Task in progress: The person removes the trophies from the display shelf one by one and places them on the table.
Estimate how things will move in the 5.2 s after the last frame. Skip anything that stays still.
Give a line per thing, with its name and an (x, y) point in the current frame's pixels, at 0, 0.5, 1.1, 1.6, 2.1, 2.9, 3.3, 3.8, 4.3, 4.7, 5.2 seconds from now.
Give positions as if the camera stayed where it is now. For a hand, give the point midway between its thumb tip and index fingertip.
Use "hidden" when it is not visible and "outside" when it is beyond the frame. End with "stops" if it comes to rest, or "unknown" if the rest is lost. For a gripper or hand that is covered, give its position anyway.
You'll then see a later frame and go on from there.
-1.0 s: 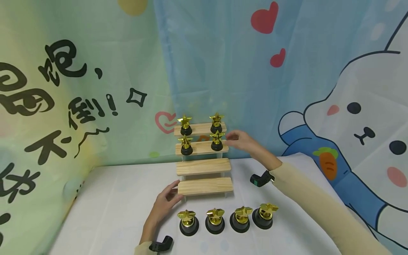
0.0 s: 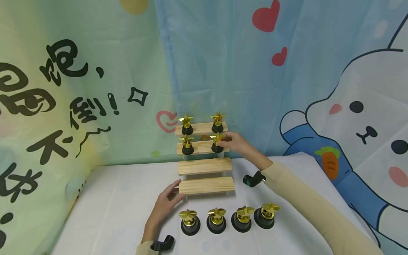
small gold star trophy: (217, 143) (217, 145) (211, 186) (204, 211) (196, 233) (188, 244) stops
right hand: (225, 139) (225, 141) (219, 182) (212, 205) (204, 225) (198, 239) (196, 239) (195, 239) (196, 239) stops

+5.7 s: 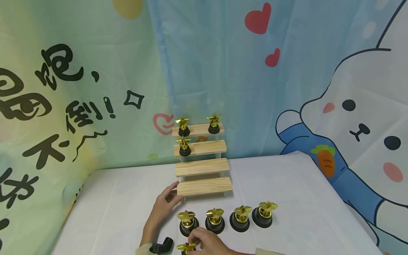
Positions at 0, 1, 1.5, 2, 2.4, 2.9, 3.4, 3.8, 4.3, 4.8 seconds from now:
small gold star trophy: (184, 147) (184, 147) (184, 147) (184, 147) (184, 147) (184, 147) (184, 147) (185, 147) (187, 151) (189, 165)
right hand: (197, 243) (197, 234) (199, 188) (205, 157) (204, 146) (198, 143) (194, 142) (195, 142) (197, 149) (199, 161)

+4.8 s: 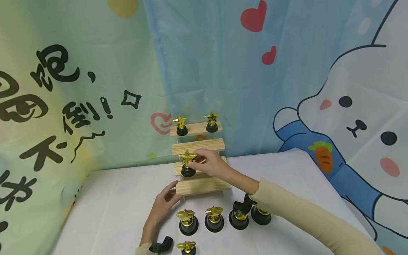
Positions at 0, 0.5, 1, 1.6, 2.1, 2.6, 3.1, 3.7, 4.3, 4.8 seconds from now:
small gold star trophy: (187, 164) (192, 182) (195, 202) (199, 222) (209, 229) (212, 240) (213, 243) (214, 245) stops
right hand: (197, 160) (201, 176) (204, 196) (208, 213) (217, 222) (219, 232) (221, 237) (222, 239) stops

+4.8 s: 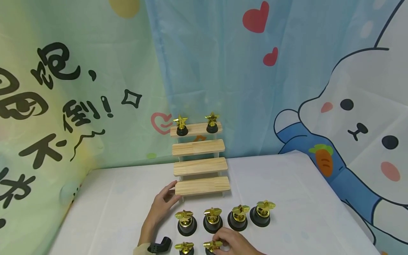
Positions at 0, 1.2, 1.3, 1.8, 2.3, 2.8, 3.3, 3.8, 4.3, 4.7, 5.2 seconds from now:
small gold star trophy: (212, 123) (212, 123) (212, 123) (212, 123) (212, 123) (212, 123) (212, 123) (212, 123) (214, 124) (214, 135) (216, 149)
right hand: (220, 242) (228, 204) (229, 194) (232, 161) (233, 144) (229, 134) (221, 124) (220, 122) (221, 123) (220, 135) (222, 150)

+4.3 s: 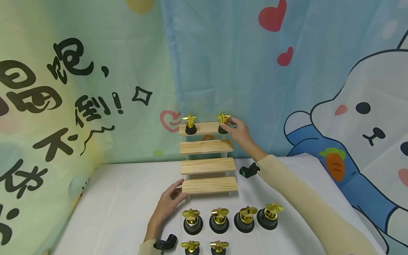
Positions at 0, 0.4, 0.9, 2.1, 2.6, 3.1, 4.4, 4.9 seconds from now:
small gold star trophy: (223, 123) (224, 135) (225, 149) (238, 194) (246, 218) (250, 234) (247, 242) (249, 245)
right hand: (230, 123) (229, 135) (231, 151) (241, 192) (247, 212) (253, 225) (251, 235) (251, 239)

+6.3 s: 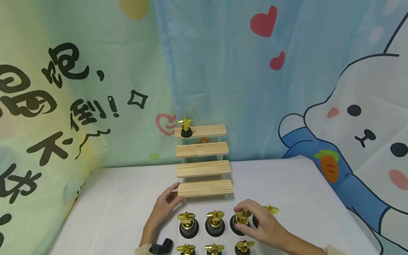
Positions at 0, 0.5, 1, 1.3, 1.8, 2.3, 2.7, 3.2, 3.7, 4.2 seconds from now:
small gold star trophy: (186, 127) (186, 127) (186, 127) (186, 127) (186, 127) (186, 127) (186, 127) (186, 127) (186, 127) (190, 137)
right hand: (241, 212) (243, 176) (241, 164) (239, 160) (221, 148) (207, 135) (200, 131) (195, 133) (196, 134) (199, 141)

